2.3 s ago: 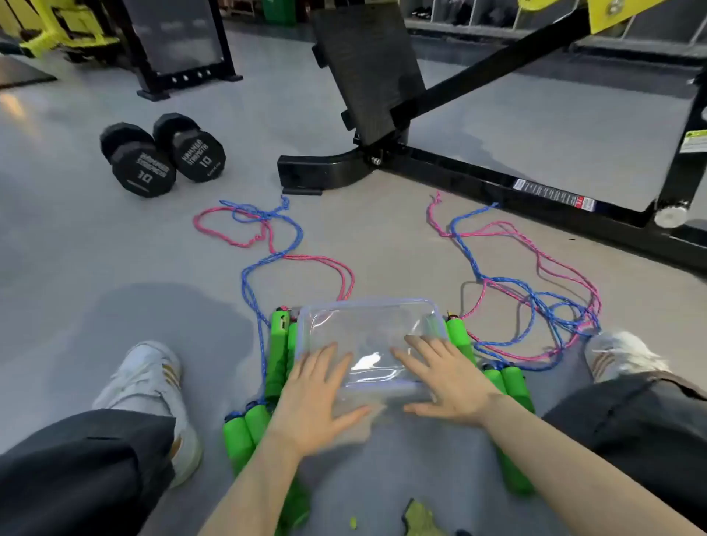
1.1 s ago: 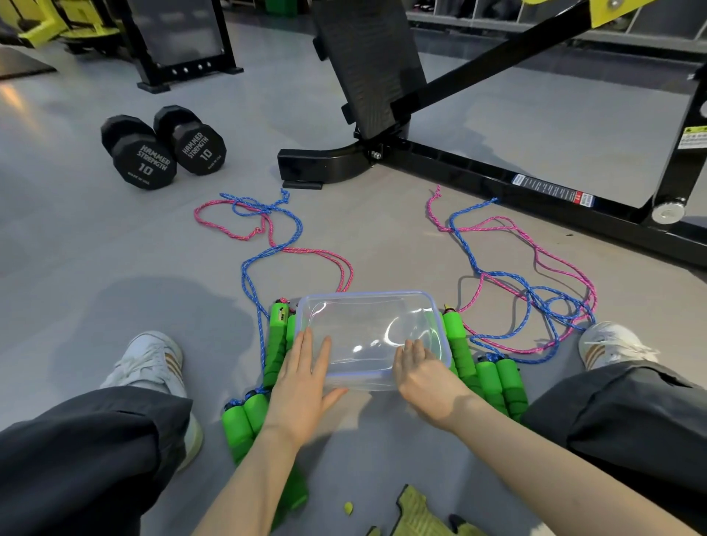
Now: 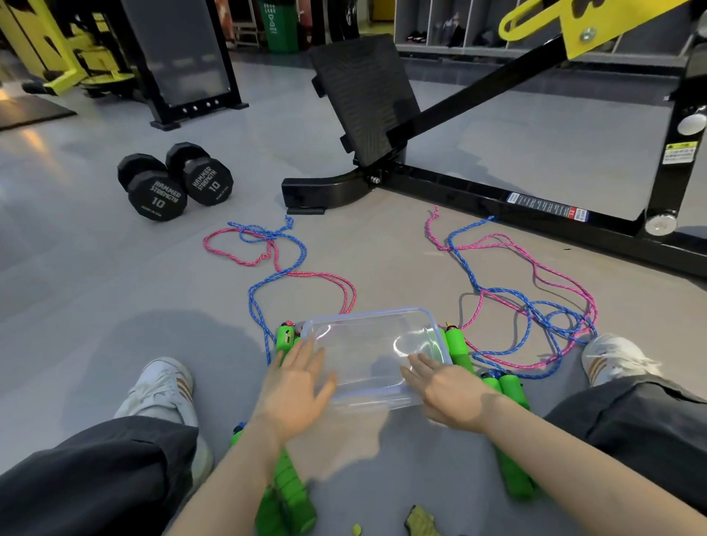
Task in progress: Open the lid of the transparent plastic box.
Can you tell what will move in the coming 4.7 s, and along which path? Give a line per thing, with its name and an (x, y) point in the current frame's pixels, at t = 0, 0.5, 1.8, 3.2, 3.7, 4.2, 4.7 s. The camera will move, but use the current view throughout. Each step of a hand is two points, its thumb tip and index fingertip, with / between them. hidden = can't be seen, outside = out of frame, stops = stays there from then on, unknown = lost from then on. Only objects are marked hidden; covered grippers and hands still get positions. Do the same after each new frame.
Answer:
clear plastic lid with blue rim: (374, 354) (383, 354) (382, 339) (375, 340) (382, 339) stops
transparent plastic box: (374, 367) (383, 365) (381, 350) (375, 352) (382, 352) stops
left hand: (337, 376)/(325, 360) (305, 437)/(331, 371) (337, 419)/(337, 360) (332, 430)/(351, 354) (345, 424)/(358, 372) (323, 432)/(341, 385) (331, 384)/(347, 358)
right hand: (430, 415)/(412, 363) (401, 412)/(392, 388) (425, 395)/(418, 386) (436, 425)/(416, 372) (459, 401)/(435, 364) (436, 366)/(418, 357) (438, 374)/(420, 357)

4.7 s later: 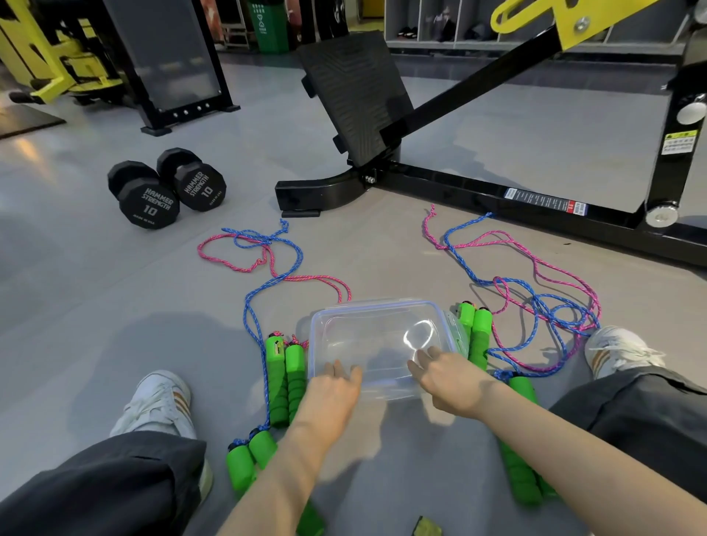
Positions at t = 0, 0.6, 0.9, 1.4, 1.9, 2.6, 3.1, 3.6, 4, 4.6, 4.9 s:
clear plastic lid with blue rim: (382, 346) (390, 350) (384, 347) (376, 337) (377, 337) (376, 341) (368, 340) (371, 351) (374, 359) (375, 369) (377, 371)
transparent plastic box: (382, 359) (390, 363) (386, 361) (377, 351) (378, 350) (376, 354) (369, 353) (373, 366) (375, 373) (381, 384) (381, 384)
left hand: (331, 393)/(347, 365) (348, 393)/(360, 365) (330, 430)/(344, 377) (365, 414)/(366, 372) (368, 401)/(366, 363) (367, 415)/(359, 403) (380, 429)/(381, 395) (355, 461)/(373, 390) (389, 420)/(364, 399) (307, 365)/(291, 364) (294, 388)/(284, 393)
right hand: (441, 379)/(421, 362) (447, 394)/(422, 357) (430, 434)/(412, 374) (420, 387)/(408, 374) (429, 390)/(425, 396) (449, 414)/(444, 409) (455, 402)/(422, 374) (432, 379)/(439, 374) (433, 384)/(433, 342) (444, 348)/(450, 354) (457, 357)/(471, 364)

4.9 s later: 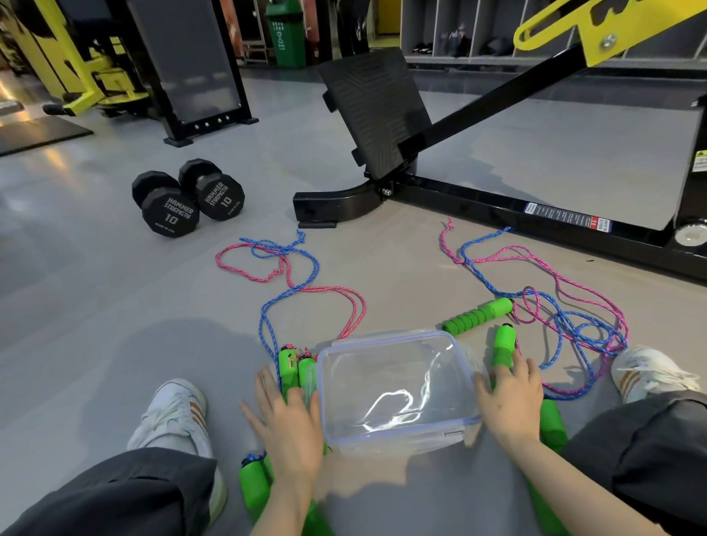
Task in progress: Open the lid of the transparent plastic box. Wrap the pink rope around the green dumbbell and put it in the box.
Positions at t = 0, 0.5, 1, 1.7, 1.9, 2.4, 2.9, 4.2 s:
clear plastic lid with blue rim: (395, 388) (393, 317) (398, 273) (387, 303) (383, 294) stops
transparent plastic box: (395, 402) (395, 402) (395, 402) (395, 402) (395, 402) (393, 388) (398, 357) (410, 336)
left hand: (311, 403)/(300, 407) (307, 332)/(301, 334) (333, 283)/(326, 280) (339, 306)/(322, 293) (345, 312)/(327, 294) (378, 410)/(358, 392) (388, 377)/(368, 360) (317, 435)/(297, 389)
right hand: (479, 376)/(493, 384) (476, 306)/(483, 309) (468, 267)/(469, 269) (443, 293)/(451, 283) (433, 309)/(443, 295) (440, 423)/(438, 389) (447, 367)/(456, 341) (359, 399)/(347, 367)

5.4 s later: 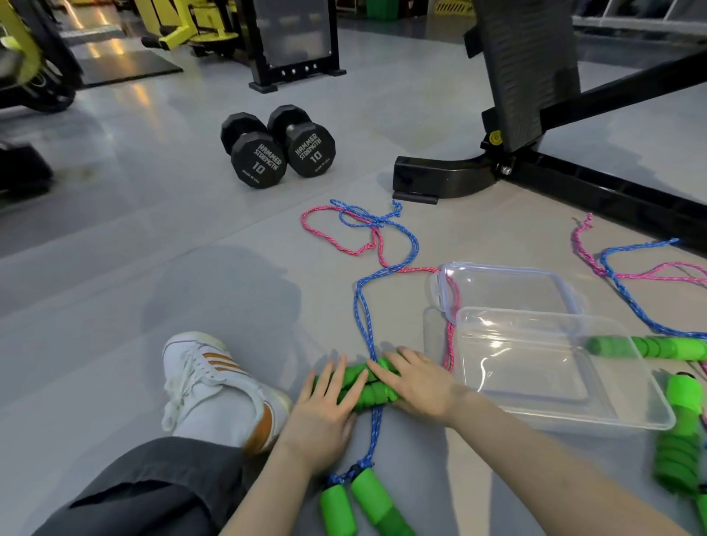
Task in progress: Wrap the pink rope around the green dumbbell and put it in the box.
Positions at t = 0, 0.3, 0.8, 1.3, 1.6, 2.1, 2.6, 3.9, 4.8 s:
pink jump rope with green handles: (367, 384) (372, 382) (370, 336) (306, 267) (211, 260) (186, 248) (145, 139) (421, 89) (510, 90)
left hand: (354, 415)/(361, 375) (359, 404)/(372, 372) (328, 360)/(382, 326) (247, 279)/(315, 259) (128, 294)/(208, 249) (99, 276)/(188, 230) outside/(148, 111) (271, 162)/(437, 44) (394, 159)/(509, 67)
right hand: (399, 422)/(379, 367) (395, 387)/(375, 342) (402, 354)/(392, 312) (346, 312)/(383, 199) (362, 317)/(364, 323) (395, 124)/(386, 152) outside outside (637, 246)/(612, 287)

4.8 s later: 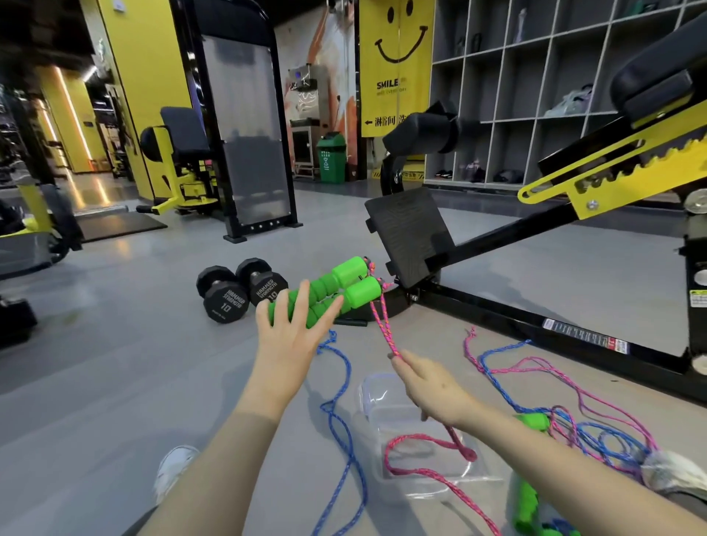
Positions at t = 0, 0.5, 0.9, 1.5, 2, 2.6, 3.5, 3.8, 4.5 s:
pink jump rope with green handles: (331, 294) (371, 326) (402, 343) (426, 357) (435, 348) (398, 312) (352, 301) (347, 309) (456, 371)
left hand: (286, 323)/(329, 287) (331, 329)/(379, 319) (354, 338)/(405, 332) (388, 357)/(422, 346) (400, 348)/(433, 339) (363, 316)/(397, 304) (308, 316)/(344, 289) (294, 329)/(339, 295) (423, 366)/(456, 363)
right hand: (391, 354)/(393, 375) (415, 336)/(419, 346) (443, 311)/(440, 319) (468, 319)/(468, 331) (487, 328)/(448, 329) (437, 332)/(426, 362) (432, 355)/(423, 376) (455, 349)/(450, 362) (522, 268)/(502, 288)

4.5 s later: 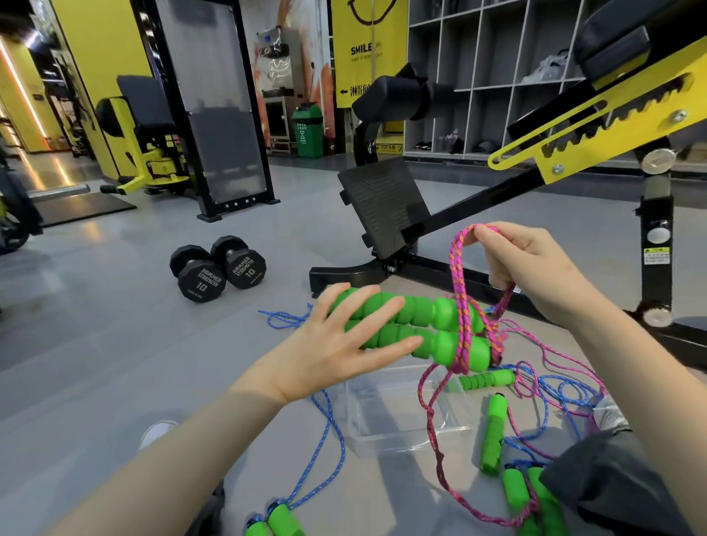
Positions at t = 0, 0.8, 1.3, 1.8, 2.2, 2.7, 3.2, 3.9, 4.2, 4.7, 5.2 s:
pink jump rope with green handles: (414, 327) (347, 270) (327, 271) (363, 306) (409, 335) (390, 288) (330, 271) (290, 262) (272, 265) (319, 288) (425, 356)
left hand: (385, 326)/(414, 320) (297, 283)/(340, 260) (281, 285)/(321, 260) (315, 305)/(359, 297) (378, 331)/(407, 327) (349, 289)/(384, 282) (279, 287)/(322, 261) (247, 294)/(283, 254) (235, 294)/(265, 259) (273, 310)/(316, 280) (390, 350)/(423, 349)
right hand: (475, 225)/(456, 246) (408, 296)/(393, 317) (408, 323)/(407, 332) (446, 238)/(442, 269) (474, 242)/(469, 270) (421, 308)/(424, 327) (381, 327)/(374, 339) (394, 326)/(388, 331) (404, 301)/(397, 313) (425, 262)/(429, 274) (516, 205)/(500, 216)

